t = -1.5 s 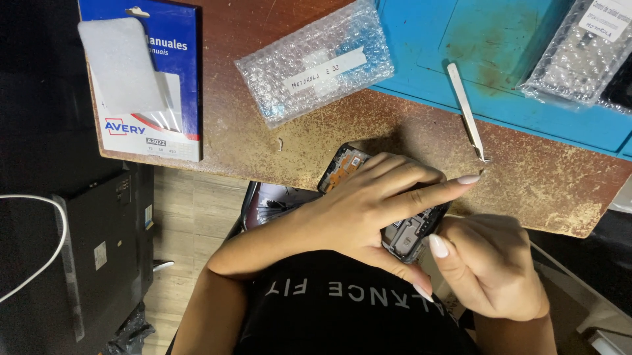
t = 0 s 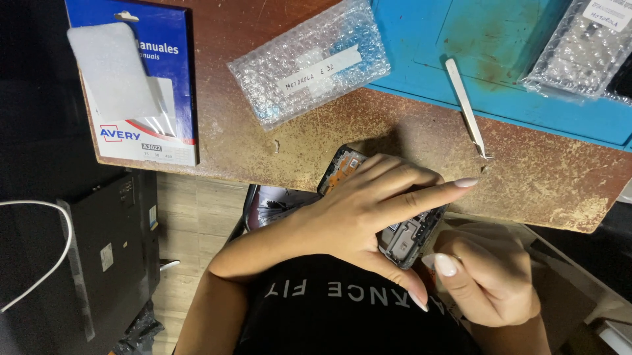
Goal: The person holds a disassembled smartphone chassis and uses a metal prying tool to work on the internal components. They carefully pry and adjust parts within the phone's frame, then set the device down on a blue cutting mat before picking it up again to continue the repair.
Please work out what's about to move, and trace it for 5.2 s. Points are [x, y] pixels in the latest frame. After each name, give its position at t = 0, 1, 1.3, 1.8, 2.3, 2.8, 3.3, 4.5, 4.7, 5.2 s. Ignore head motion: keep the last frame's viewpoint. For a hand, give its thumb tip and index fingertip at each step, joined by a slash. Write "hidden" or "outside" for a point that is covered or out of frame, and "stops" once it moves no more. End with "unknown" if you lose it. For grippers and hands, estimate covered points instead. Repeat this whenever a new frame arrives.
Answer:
smartphone chassis with cracked screen: [382, 205] [367, 196] [367, 197] [365, 193] [365, 188] [361, 180] stops
left hand: [419, 307]/[463, 188] [430, 294]/[440, 181] [431, 291]/[434, 174] [426, 283]/[432, 173] [428, 277]/[428, 163] [429, 251]/[427, 156] [423, 265]/[428, 162] [428, 256]/[428, 154] [425, 247]/[425, 151] [425, 254]/[422, 152]
right hand: [442, 261]/[442, 273] [439, 249]/[454, 269] [437, 250]/[449, 269] [439, 243]/[455, 266] [431, 238]/[445, 265] [425, 230]/[436, 249] [444, 186]/[451, 217] [434, 198]/[443, 230] [424, 212]/[437, 235] [437, 175]/[443, 203]

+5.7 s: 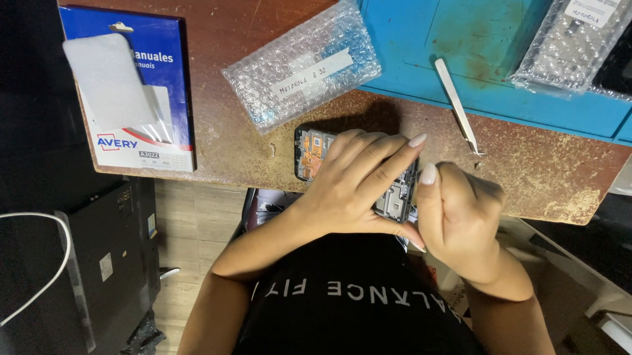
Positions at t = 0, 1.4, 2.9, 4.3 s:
smartphone chassis with cracked screen: [357, 173] [366, 179] [356, 189] [350, 181]
left hand: [425, 248]/[417, 142] [425, 264]/[430, 159] [378, 282]/[387, 227] [386, 246]/[371, 227]
right hand: [432, 174]/[438, 201] [434, 207]/[444, 236] [422, 235]/[413, 214] [427, 250]/[409, 234]

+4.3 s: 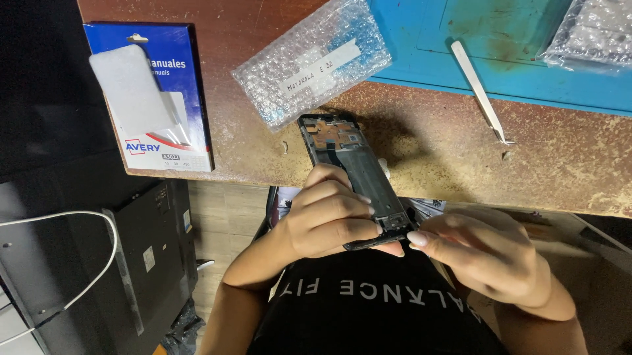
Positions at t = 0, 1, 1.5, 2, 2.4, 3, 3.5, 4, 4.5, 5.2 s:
smartphone chassis with cracked screen: [355, 179] [373, 177] [371, 180] [374, 181] [385, 178] [394, 257] [386, 240] [389, 243] [386, 231] [380, 224]
small triangular metal prying pick: hidden hidden hidden hidden hidden hidden [429, 278] [407, 257] [400, 237] hidden
left hand: [394, 246]/[378, 226] [382, 244]/[392, 227] [387, 248]/[393, 223] [406, 258]/[389, 221] [379, 245]/[381, 222] [407, 354]/[403, 334] [346, 244]/[365, 219] [361, 222]/[379, 217] [358, 194]/[377, 202] [358, 177]/[370, 190]
right hand: [439, 250]/[418, 234] [394, 247]/[393, 250] [399, 248]/[390, 246] [409, 249]/[409, 238] [366, 255]/[370, 255] [494, 240]/[490, 235] [436, 275]/[439, 261] [417, 249]/[414, 230] [407, 239]/[411, 224] [392, 258]/[403, 242]

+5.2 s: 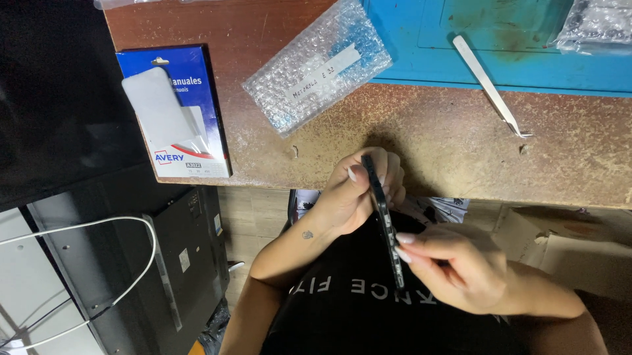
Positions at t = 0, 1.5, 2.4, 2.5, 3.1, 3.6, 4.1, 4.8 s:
smartphone chassis with cracked screen: [384, 219] [347, 170] [357, 127] [374, 125] [404, 155] [424, 197] [419, 287] [482, 263]
left hand: [359, 173]/[375, 187] [283, 103]/[312, 112] [252, 94]/[288, 73] [271, 95]/[305, 79] [372, 166]/[337, 147] [390, 239]/[347, 214] [354, 330]/[316, 282] [407, 322]/[411, 298]
right hand: [401, 254]/[409, 237] [401, 252]/[406, 247] [468, 147]/[437, 146] [461, 148]/[438, 138] [487, 176]/[467, 118] [477, 248]/[501, 149] [511, 350]/[513, 312] [560, 243]/[610, 229]

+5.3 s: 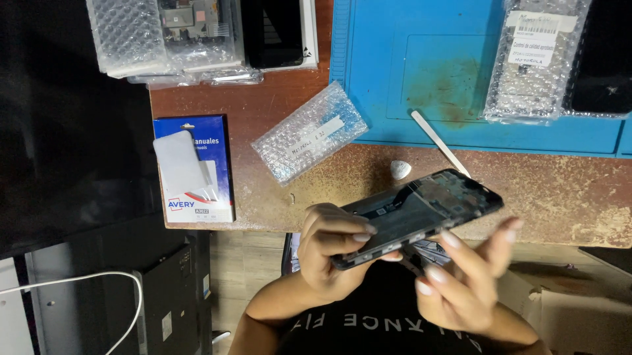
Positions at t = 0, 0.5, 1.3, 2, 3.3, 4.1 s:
smartphone chassis with cracked screen: [417, 217] [419, 287] [432, 272] [428, 261] [407, 215] [390, 212]
left hand: [389, 253]/[360, 244] [385, 343]/[341, 302] [435, 326]/[432, 328] [385, 272]/[388, 255] [350, 223]/[333, 195] [347, 183]/[365, 198]
right hand: [426, 282]/[429, 269] [534, 329]/[521, 343] [458, 318]/[468, 280] [438, 263]/[439, 257] [466, 226]/[465, 188] [406, 237]/[399, 212]

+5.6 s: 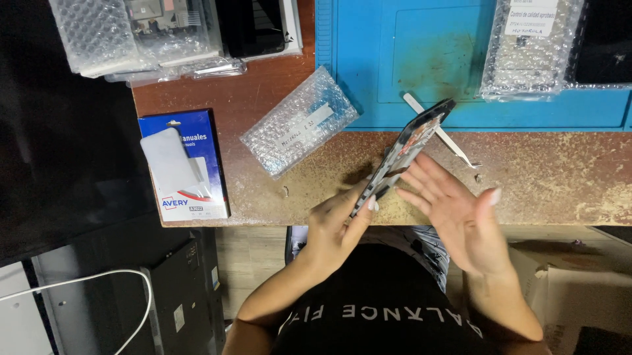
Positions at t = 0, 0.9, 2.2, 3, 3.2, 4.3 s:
smartphone chassis with cracked screen: [400, 161] [491, 159] [441, 163] [387, 148] [383, 159] [364, 173]
bubble wrap pouch labeled Motorola E32: [299, 122] [306, 124] [392, 161] [381, 159] [381, 167] [364, 175]
left hand: [370, 204]/[372, 182] [351, 145]/[304, 75] [423, 185]/[367, 98] [412, 172]/[364, 101] [387, 171]/[371, 135] [344, 192]/[351, 183]
right hand: [500, 192]/[417, 156] [537, 179]/[532, 139] [455, 161]/[503, 120] [390, 163]/[386, 135] [399, 170]/[397, 153] [404, 175]/[412, 170]

